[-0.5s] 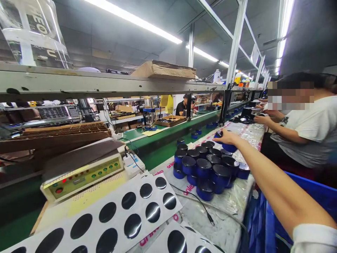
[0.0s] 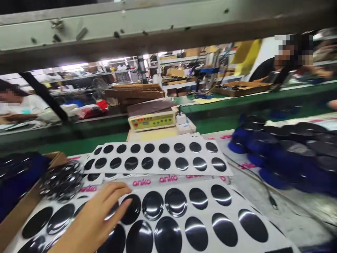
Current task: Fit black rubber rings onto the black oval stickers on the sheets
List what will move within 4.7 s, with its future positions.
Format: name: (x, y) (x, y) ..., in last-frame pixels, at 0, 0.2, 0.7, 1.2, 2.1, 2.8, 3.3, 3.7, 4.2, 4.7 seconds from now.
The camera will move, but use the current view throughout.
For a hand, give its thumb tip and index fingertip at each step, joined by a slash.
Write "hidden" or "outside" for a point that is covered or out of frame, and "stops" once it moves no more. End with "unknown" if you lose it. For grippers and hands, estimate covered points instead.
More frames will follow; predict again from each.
bunch of black rubber rings: hidden hidden (177, 203) (138, 250) (136, 235) (129, 208) (140, 237) outside (134, 207) (134, 207)
left hand: (127, 204)/(132, 194) (168, 211)/(174, 203) (184, 211)/(183, 196) (152, 219)/(163, 220) (130, 219)/(138, 218) (130, 203)/(128, 207) (133, 226)/(150, 218) (92, 236)/(81, 242) (131, 201)/(139, 194) (127, 200)/(139, 195)

